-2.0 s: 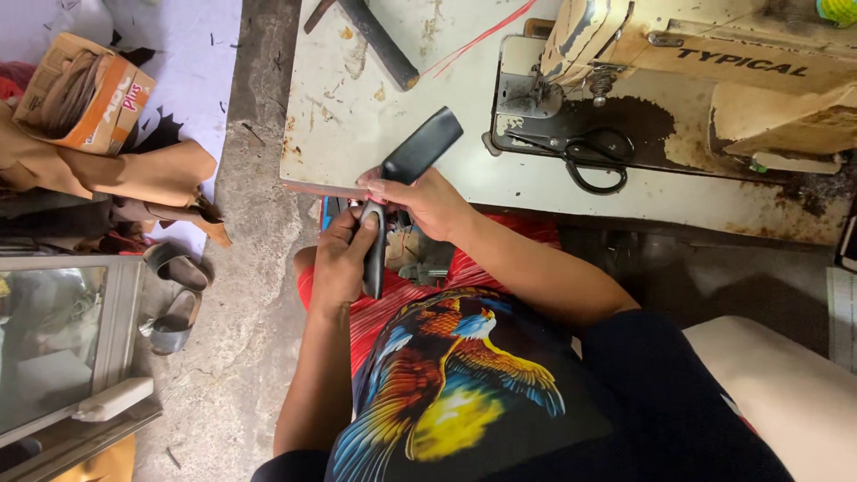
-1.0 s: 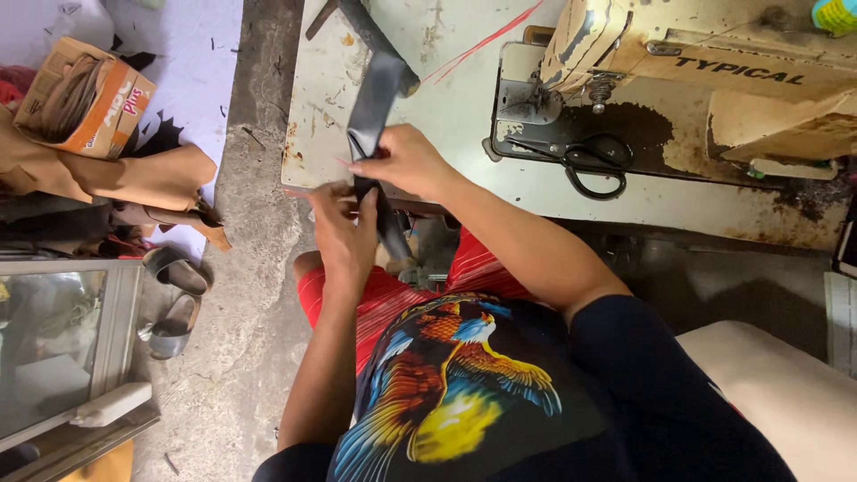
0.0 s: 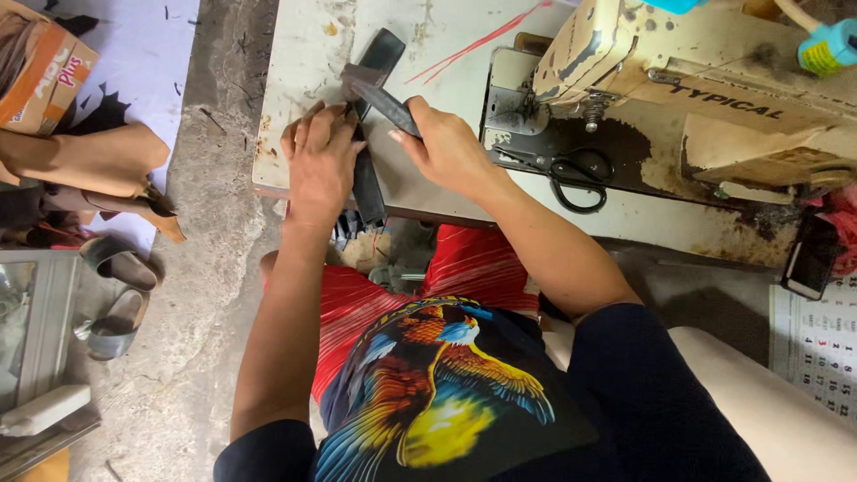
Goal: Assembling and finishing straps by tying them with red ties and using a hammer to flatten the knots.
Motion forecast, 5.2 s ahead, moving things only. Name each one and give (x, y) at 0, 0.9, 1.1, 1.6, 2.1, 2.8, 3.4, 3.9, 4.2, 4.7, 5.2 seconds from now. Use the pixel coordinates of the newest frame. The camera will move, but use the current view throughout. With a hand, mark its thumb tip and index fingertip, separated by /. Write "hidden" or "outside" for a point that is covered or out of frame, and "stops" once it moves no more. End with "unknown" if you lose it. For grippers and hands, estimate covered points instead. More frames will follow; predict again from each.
black strap with red tie: (358, 120) (356, 129) (356, 128) (351, 124) (349, 126) (349, 123) (351, 122) (322, 185) (330, 229) (361, 275) (372, 309)
hammer with black handle: (386, 104) (371, 98) (378, 106) (376, 118) (384, 125) (365, 149) (370, 101) outside outside stops
left hand: (364, 142)/(354, 120) (359, 165)/(351, 130) (362, 168)/(352, 132) (375, 176)/(356, 160) (373, 183)/(359, 166) (367, 186)/(366, 177) (369, 159)/(344, 147) (275, 191)/(303, 183) (290, 231)/(299, 218) (329, 256)/(338, 251) (329, 286)/(340, 282)
right hand: (396, 134)/(416, 129) (383, 129)/(404, 124) (391, 141)/(406, 134) (394, 157)/(409, 142) (393, 161)/(410, 152) (386, 183)/(397, 168) (385, 141)/(402, 130) (392, 4)/outside (330, 234)/(317, 210) (375, 291)/(374, 286) (402, 328)/(401, 339)

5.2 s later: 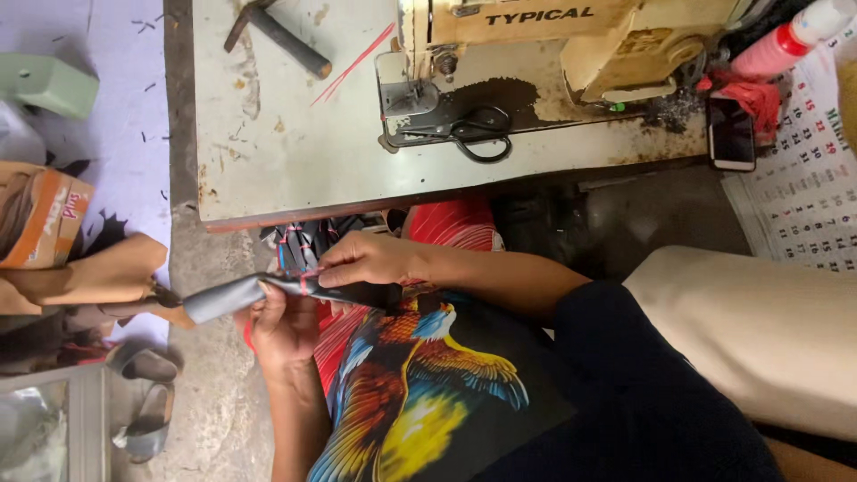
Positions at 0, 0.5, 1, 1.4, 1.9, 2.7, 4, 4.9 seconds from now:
black strap with red tie: (303, 285) (337, 269) (273, 318) (279, 272) hidden hidden hidden hidden
white smartphone: (731, 133) (731, 133) (731, 133) (731, 133) (731, 133) (731, 133) (731, 133) (556, 200)
long red plastic tie: (755, 102) (755, 102) (755, 102) (755, 102) (755, 102) (738, 88) (768, 165) (564, 261)
left hand: (268, 282)/(279, 277) (264, 298)/(218, 283) (275, 321)/(281, 320) (271, 247)/(262, 256) (311, 276)/(301, 273) (318, 271)/(311, 271) (357, 284)/(347, 283) (445, 261)/(455, 241)
right hand: (318, 284)/(323, 296) (351, 256)/(353, 260) (399, 194)/(395, 193) (436, 169)/(433, 170) (519, 153)/(520, 149) (759, 108)/(774, 81) (793, 182)/(799, 178) (602, 213)/(602, 219)

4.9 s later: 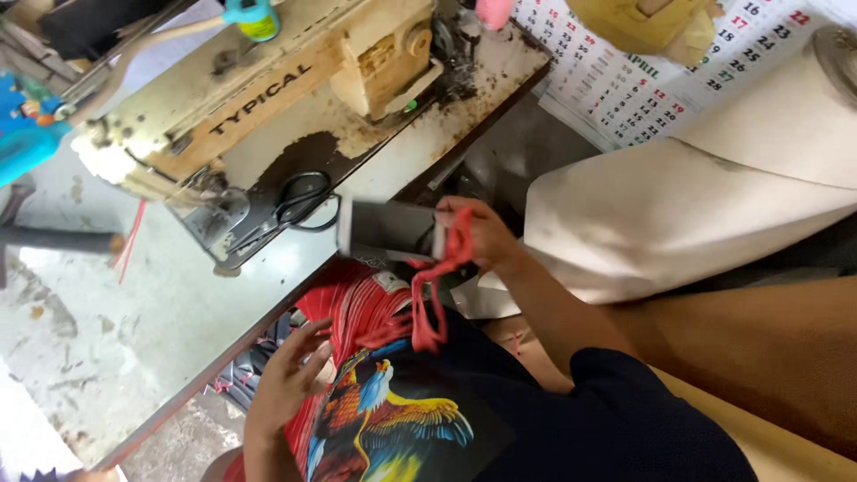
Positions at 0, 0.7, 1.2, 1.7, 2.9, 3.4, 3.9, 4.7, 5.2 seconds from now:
white smartphone: (391, 230) (357, 161) stops
long red plastic tie: (435, 274) (339, 283) outside outside hidden outside outside outside outside
left hand: (330, 353)/(333, 322) (318, 378)/(302, 347) outside outside outside outside outside/(277, 472) outside outside
right hand: (437, 216)/(440, 221) (379, 252)/(370, 208) (66, 430)/(70, 433) outside unknown

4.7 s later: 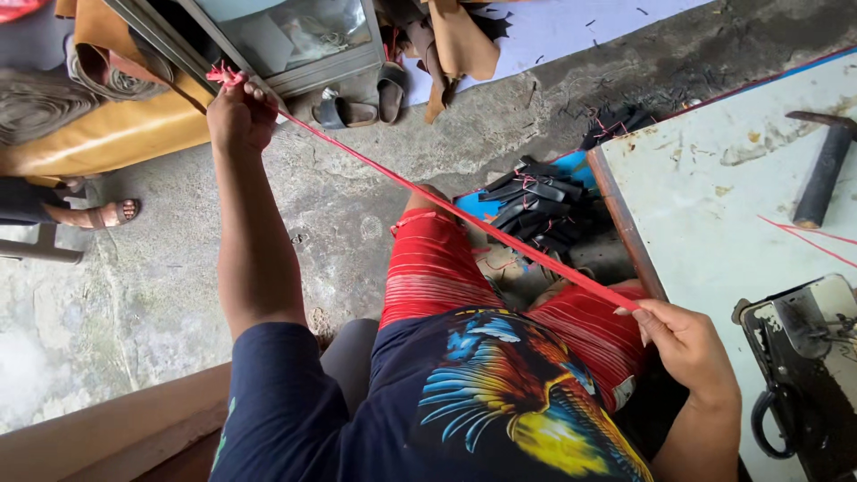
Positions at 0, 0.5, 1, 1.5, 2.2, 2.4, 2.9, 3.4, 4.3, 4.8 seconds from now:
black-handled scissors: (779, 399) (779, 399) (762, 338) (727, 354) (513, 244) (513, 236) (524, 141) (730, 239) (737, 245) (737, 245)
long red plastic tie: (435, 201) (411, 179) (427, 245) (557, 179) (488, 175) (485, 188) (372, 204) (420, 207) (470, 228) (514, 193)
left hand: (247, 79)/(246, 78) (205, 96)/(198, 90) (381, 99)/(385, 90) (539, 178)/(545, 171) (471, 181)/(465, 171) (462, 188)/(455, 176) (321, 171)/(341, 170) (353, 162)/(371, 163) (364, 141)/(384, 147) (494, 185)/(509, 201)
right hand: (640, 314)/(621, 308) (654, 266)/(642, 276) (747, 366)/(764, 364) (725, 386)/(746, 366) (508, 251)/(514, 267) (495, 237)/(511, 253) (505, 177)/(543, 176) (713, 270)/(752, 269) (630, 243)/(619, 241) (518, 217)/(520, 218)

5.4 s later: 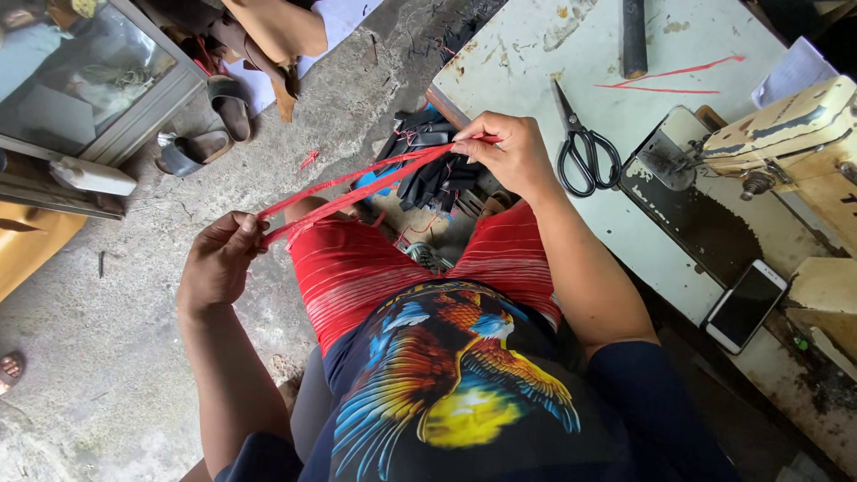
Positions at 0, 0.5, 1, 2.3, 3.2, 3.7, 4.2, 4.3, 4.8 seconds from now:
black-handled scissors: (577, 135) (577, 135) (577, 135) (575, 131) (399, 226) (408, 222) (541, 176) (585, 193) (636, 233)
long red plastic tie: (368, 181) (369, 200) (375, 193) (306, 246) (331, 165) (343, 165) (459, 147) (475, 138) (577, 51)
left hand: (253, 219)/(261, 231) (284, 242)/(291, 238) (279, 219)/(273, 222) (217, 184)/(223, 186) (302, 166)/(270, 121) (326, 162)/(290, 117) (421, 181)/(419, 177) (432, 155)/(428, 158) (582, 81)/(600, 20)
right hand: (452, 146)/(455, 140) (461, 164)/(464, 150) (490, 157)/(493, 151) (577, 157)/(603, 131) (414, 233)/(404, 255) (414, 228)/(414, 258) (575, 193)/(512, 211) (597, 210)/(553, 218) (610, 241)/(622, 252)

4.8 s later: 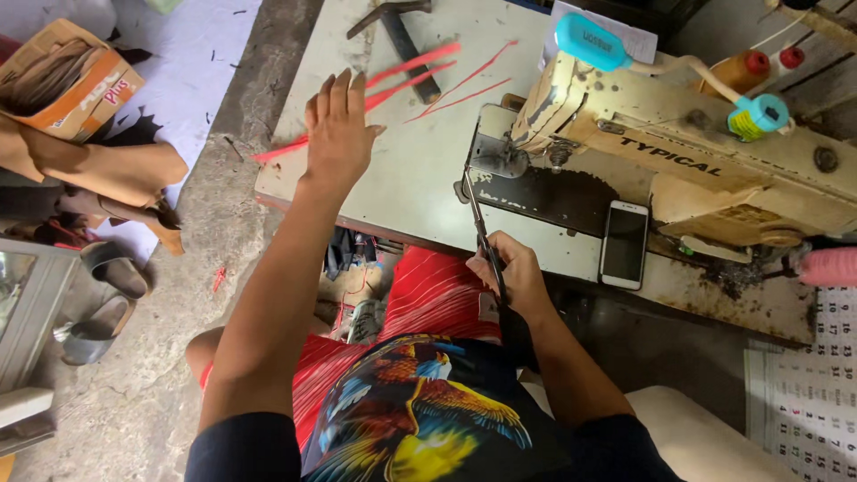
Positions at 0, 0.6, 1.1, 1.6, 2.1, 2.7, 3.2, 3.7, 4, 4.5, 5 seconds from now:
black-handled scissors: (485, 241) (502, 201) (543, 216) (543, 216) (543, 216) (543, 216) (543, 216) (543, 216) (543, 216) (504, 194) (510, 203)
crinkled red plastic tie: hidden (241, 354) (242, 339) (247, 318) (266, 298) (361, 227) (344, 149) (351, 124) (346, 125) stops
left hand: (380, 129)/(360, 78) (240, 371)/(234, 368) (226, 342)/(228, 347) (148, 425)/(155, 427) (125, 420)/(126, 426) (331, 324)/(300, 268) (256, 207)/(254, 212) (249, 174)/(250, 177) (249, 170)/(251, 174) (257, 170)/(252, 171) (261, 172)/(258, 171)
right hand: (468, 259)/(482, 263) (505, 229)/(522, 201) (256, 366)/(208, 311) (333, 222)/(342, 235) (404, 193)/(401, 192) (438, 142)/(422, 140) (445, 86)/(440, 86) (458, 82)/(458, 80) (458, 78)/(457, 73) (508, 209)/(521, 181) (524, 235)/(537, 207)

